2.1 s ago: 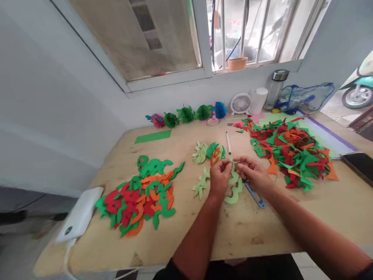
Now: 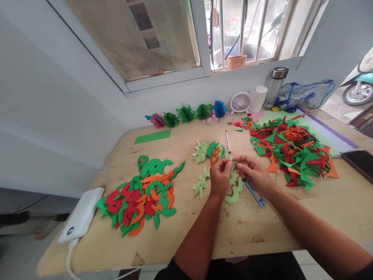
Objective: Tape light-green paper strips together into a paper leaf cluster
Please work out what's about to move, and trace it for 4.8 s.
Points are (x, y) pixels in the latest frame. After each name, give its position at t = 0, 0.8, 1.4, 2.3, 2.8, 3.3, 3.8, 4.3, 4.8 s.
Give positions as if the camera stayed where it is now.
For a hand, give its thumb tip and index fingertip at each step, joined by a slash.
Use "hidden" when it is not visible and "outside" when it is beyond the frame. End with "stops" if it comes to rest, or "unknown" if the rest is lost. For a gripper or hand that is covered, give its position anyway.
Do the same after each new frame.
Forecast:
light-green curved paper strip: (233, 166) (234, 169) (236, 169) (237, 171) (238, 171) (236, 173) (237, 173) (237, 172) (239, 169)
left hand: (233, 161)/(234, 166) (235, 163)/(234, 167) (239, 167)/(239, 168) (241, 167)/(239, 169) (240, 167)/(240, 170) (237, 165)/(236, 167) (237, 165)/(236, 168) (236, 165)/(236, 166) (241, 167)/(239, 171)
right hand: (237, 165)/(233, 162) (240, 161)/(237, 159) (238, 166)/(237, 166) (238, 164)/(240, 167) (238, 164)/(240, 167) (238, 166)/(239, 168) (237, 165)/(240, 168) (239, 162)/(238, 161) (238, 162)/(241, 168)

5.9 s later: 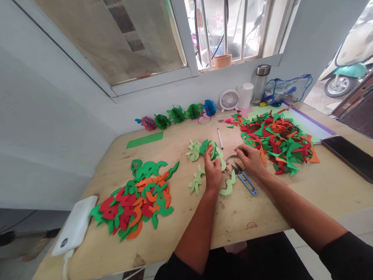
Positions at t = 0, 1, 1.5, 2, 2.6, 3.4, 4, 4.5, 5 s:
light-green curved paper strip: (221, 159) (228, 165) (224, 165) (222, 165) hidden hidden (207, 159) (209, 171) (211, 182)
blue thread snips: (245, 180) (245, 183) (267, 172) (277, 163) (282, 180) (276, 184) (280, 187) (279, 181) (284, 181)
thin white tape roll: (234, 164) (234, 164) (234, 164) (234, 164) (234, 164) (234, 164) (234, 164) (234, 164) (241, 158)
left hand: (221, 158)/(213, 148) (223, 163)/(228, 157) (221, 163)/(226, 158) (221, 162)/(223, 157) (227, 165)/(233, 160) (239, 179)/(231, 155) (222, 180)/(216, 163) (236, 183)/(236, 175) (245, 169)/(246, 169)
right hand: (237, 152)/(235, 154) (246, 182)/(251, 183) (259, 171)/(261, 176) (270, 169)/(267, 169) (268, 172)/(267, 170) (266, 174)/(264, 171) (267, 175)/(264, 174) stops

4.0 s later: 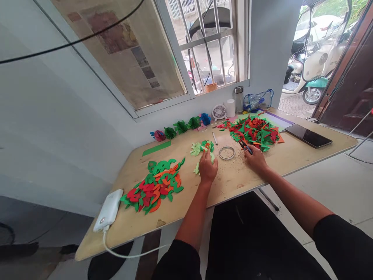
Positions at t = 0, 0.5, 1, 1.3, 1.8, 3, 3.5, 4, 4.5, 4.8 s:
light-green curved paper strip: (203, 149) (206, 157) (208, 165) stops
thin white tape roll: (227, 153) (227, 153) (228, 145) (236, 145) (237, 148) (237, 150) (233, 150) stops
left hand: (215, 160)/(210, 149) (225, 160)/(225, 155) (230, 149)/(231, 150) (234, 148)/(235, 148) (239, 152)/(241, 150) (238, 152)/(241, 149) (233, 149)/(235, 146) stops

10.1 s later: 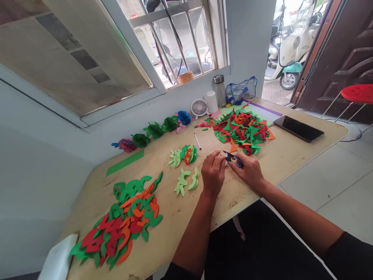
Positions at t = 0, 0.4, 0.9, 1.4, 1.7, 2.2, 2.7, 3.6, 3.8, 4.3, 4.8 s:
left hand: (224, 161)/(225, 158) (224, 161)/(226, 159) (223, 161)/(225, 160) (223, 160)/(226, 159) (223, 160)/(226, 159) (218, 158)/(218, 154) (222, 159)/(222, 156) stops

